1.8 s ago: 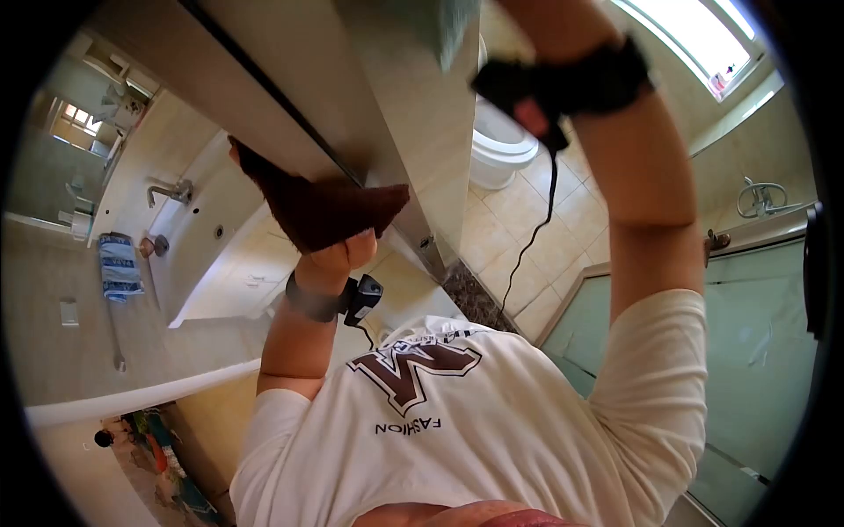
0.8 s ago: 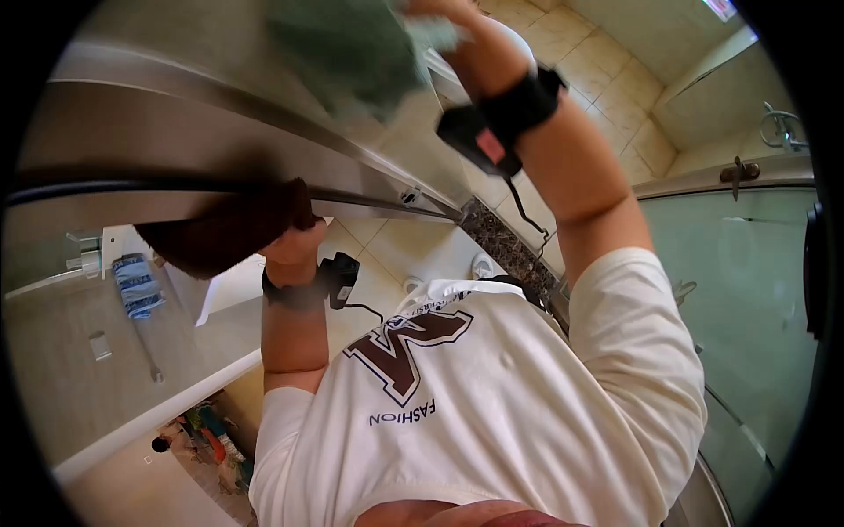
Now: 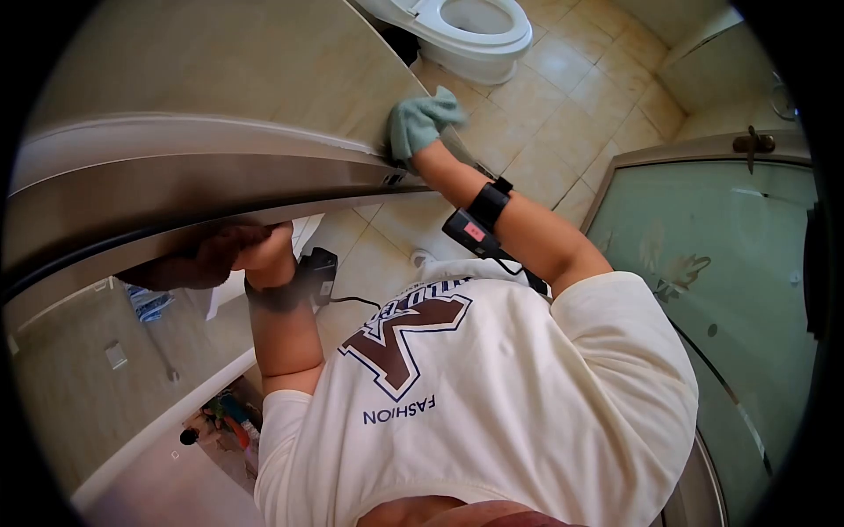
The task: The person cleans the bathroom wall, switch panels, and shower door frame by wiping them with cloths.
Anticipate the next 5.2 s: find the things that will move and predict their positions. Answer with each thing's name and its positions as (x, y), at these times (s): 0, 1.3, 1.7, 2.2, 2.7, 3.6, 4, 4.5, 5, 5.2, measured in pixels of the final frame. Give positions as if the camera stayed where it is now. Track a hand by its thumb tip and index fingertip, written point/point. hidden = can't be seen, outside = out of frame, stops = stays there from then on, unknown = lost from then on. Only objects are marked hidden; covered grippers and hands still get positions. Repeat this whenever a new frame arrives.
dark brown cloth: (185, 267) (223, 179) (270, 161) (304, 169) (248, 155) (377, 144) (342, 171) (276, 220) (271, 246) (288, 263)
light green cloth: (422, 123) (373, 95) (220, 164) (270, 150) (339, 151) (295, 191) (377, 157) (337, 168) (396, 239) (382, 255)
left hand: (209, 236)/(158, 227) (268, 181)/(241, 156) (270, 158)/(258, 129) (328, 185)/(295, 150) (255, 162)/(236, 140) (362, 142)/(383, 135) (325, 156)/(340, 148) (252, 210)/(274, 192) (255, 253)/(280, 226) (276, 276)/(302, 251)
right hand: (402, 104)/(386, 107) (311, 99)/(313, 51) (225, 185)/(205, 150) (247, 138)/(222, 85) (324, 128)/(315, 93) (255, 189)/(262, 120) (358, 131)/(358, 93) (321, 142)/(308, 117) (407, 227)/(405, 205) (380, 248)/(381, 227)

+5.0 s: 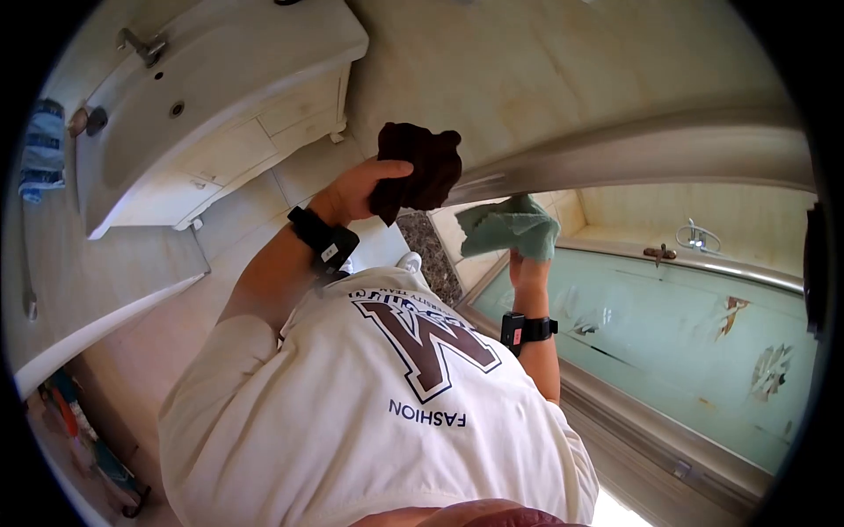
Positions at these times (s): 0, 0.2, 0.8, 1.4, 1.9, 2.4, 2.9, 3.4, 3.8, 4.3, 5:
dark brown cloth: (417, 167) (441, 196) (472, 212) (405, 273) (441, 236) (426, 208) (439, 218) (418, 221) (417, 227) (404, 208) (415, 204)
light green cloth: (510, 227) (494, 234) (535, 259) (408, 235) (472, 208) (457, 265) (477, 260) (486, 250) (456, 256) (461, 256) (478, 251)
left hand: (406, 162)/(431, 155) (429, 200)/(452, 194) (416, 173)/(420, 168) (418, 244)/(433, 226) (415, 225)/(427, 203) (405, 187)/(438, 188) (409, 190)/(427, 192) (405, 199)/(422, 198) (401, 186)/(434, 201) (391, 181)/(424, 191) (387, 180)/(406, 182)
right hand: (545, 223)/(532, 207) (511, 228)/(499, 212) (545, 238)/(538, 220) (406, 246)/(399, 217) (484, 221)/(478, 197) (468, 257)/(454, 247) (488, 238)/(481, 225) (507, 227)/(493, 213) (457, 241)/(439, 228) (472, 234)/(448, 218) (484, 234)/(478, 221)

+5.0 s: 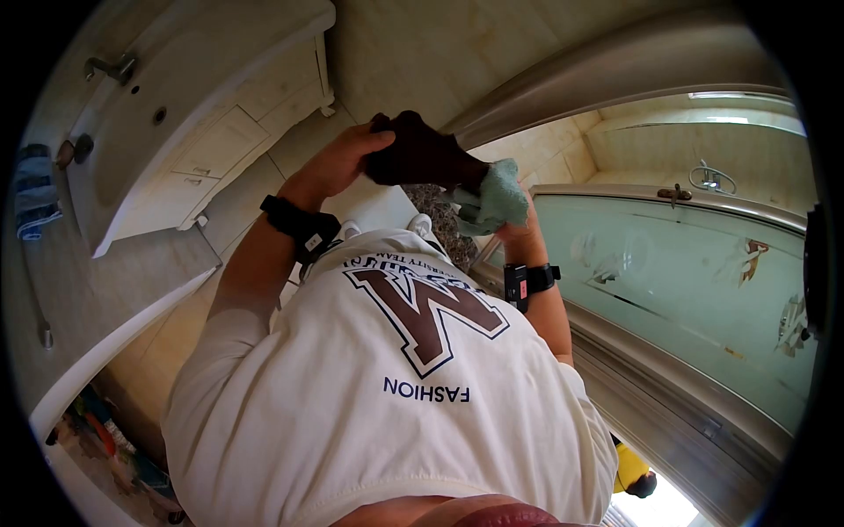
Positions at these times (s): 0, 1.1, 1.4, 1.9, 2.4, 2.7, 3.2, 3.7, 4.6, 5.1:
dark brown cloth: (422, 154) (345, 87) (359, 117) (430, 91) (547, 74) (484, 120) (467, 114) (447, 132) (556, 82) (613, 63)
light green cloth: (494, 198) (530, 198) (551, 186) (649, 53) (635, 74) (626, 86) (610, 77) (604, 83) (646, 91) (663, 86)
left hand: (389, 130)/(410, 131) (364, 121)/(363, 88) (346, 110)/(371, 98) (454, 112)/(451, 85) (586, 104)/(574, 58) (509, 129)/(496, 103) (490, 120)/(453, 99) (449, 123)/(439, 140) (594, 107)/(588, 64) (641, 109)/(657, 62)
right hand: (499, 179)/(491, 167) (536, 181)/(530, 147) (590, 185)/(553, 152) (684, 55)/(689, 46) (632, 66)/(653, 55) (648, 68)/(657, 50) (632, 70)/(631, 46) (617, 70)/(632, 56) (597, 88)/(647, 59) (619, 73)/(635, 44)

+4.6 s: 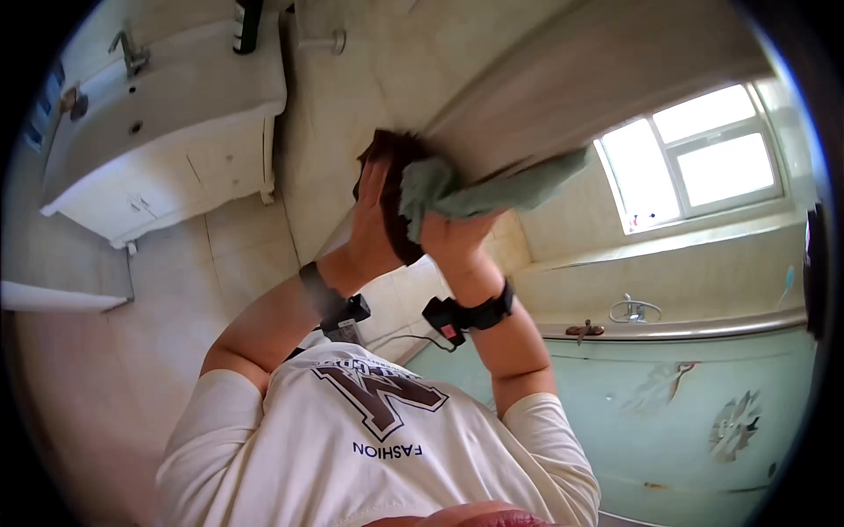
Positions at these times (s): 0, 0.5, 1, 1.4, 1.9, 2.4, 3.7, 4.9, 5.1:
dark brown cloth: (393, 188) (430, 153) (509, 60) (430, 116) (400, 156) outside (309, 112) (459, 40) outside
light green cloth: (481, 187) (524, 186) (689, 54) (534, 165) (470, 192) (466, 207) (584, 459) (687, 142) (747, 146)
left hand: (437, 217)/(432, 167) (468, 207)/(487, 144) (554, 149)/(579, 62) (464, 173)/(490, 112) (418, 205)/(446, 161) (589, 26)/outside (303, 128)/(320, 120) (501, 75)/(529, 18) unknown
right hand: (423, 189)/(481, 146) (465, 175)/(496, 143) unknown

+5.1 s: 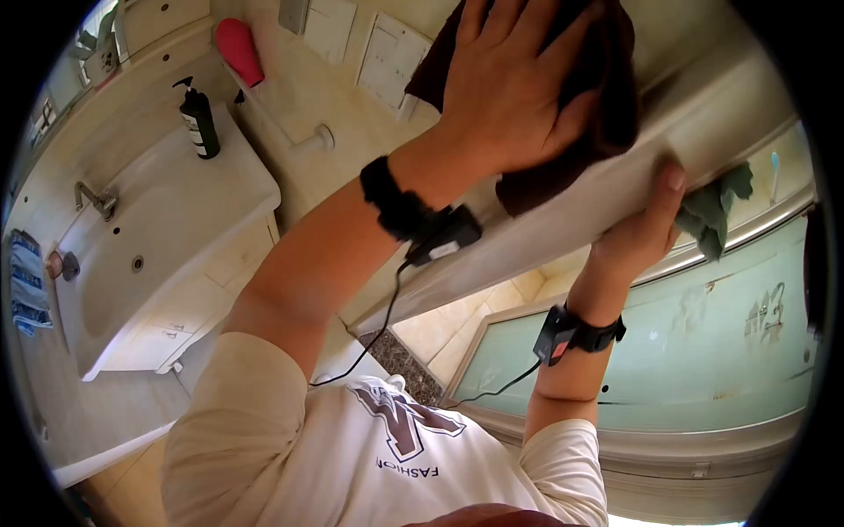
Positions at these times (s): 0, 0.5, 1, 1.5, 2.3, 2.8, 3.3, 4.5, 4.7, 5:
dark brown cloth: (541, 86) (406, 229) (488, 128) (680, 115) (594, 152) (497, 185) (505, 199) (413, 263) (396, 248) (420, 205)
light green cloth: (712, 208) (713, 211) (712, 210) (707, 213) (713, 214) (569, 240) (772, 119) hidden hidden hidden
left hand: (583, 78)/(590, 4) (429, 255)/(426, 222) (534, 169)/(546, 110) unknown
right hand: (678, 160)/(671, 140) (679, 172)/(671, 149) (674, 166)/(676, 148) (682, 183)/(679, 154) (711, 206)/(689, 146) (547, 268)/(573, 215) unknown

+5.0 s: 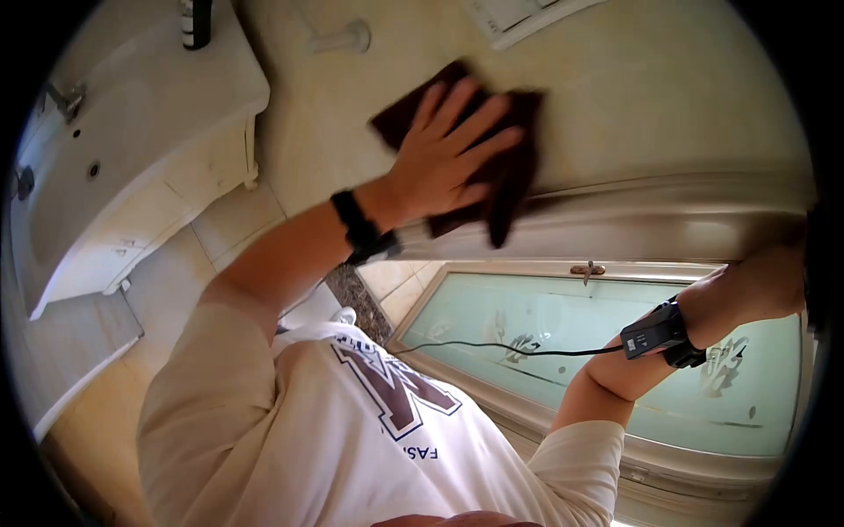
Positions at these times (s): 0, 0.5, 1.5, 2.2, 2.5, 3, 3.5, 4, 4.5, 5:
dark brown cloth: (468, 148) (665, 106) (302, 213) (303, 204) (345, 188) (765, 112) (415, 176) (444, 183) (407, 172) (333, 163)
left hand: (480, 184)/(515, 137) (689, 143)/(716, 124) (295, 183)/(331, 179) (288, 183)/(302, 176) (353, 175)/(372, 180) unknown

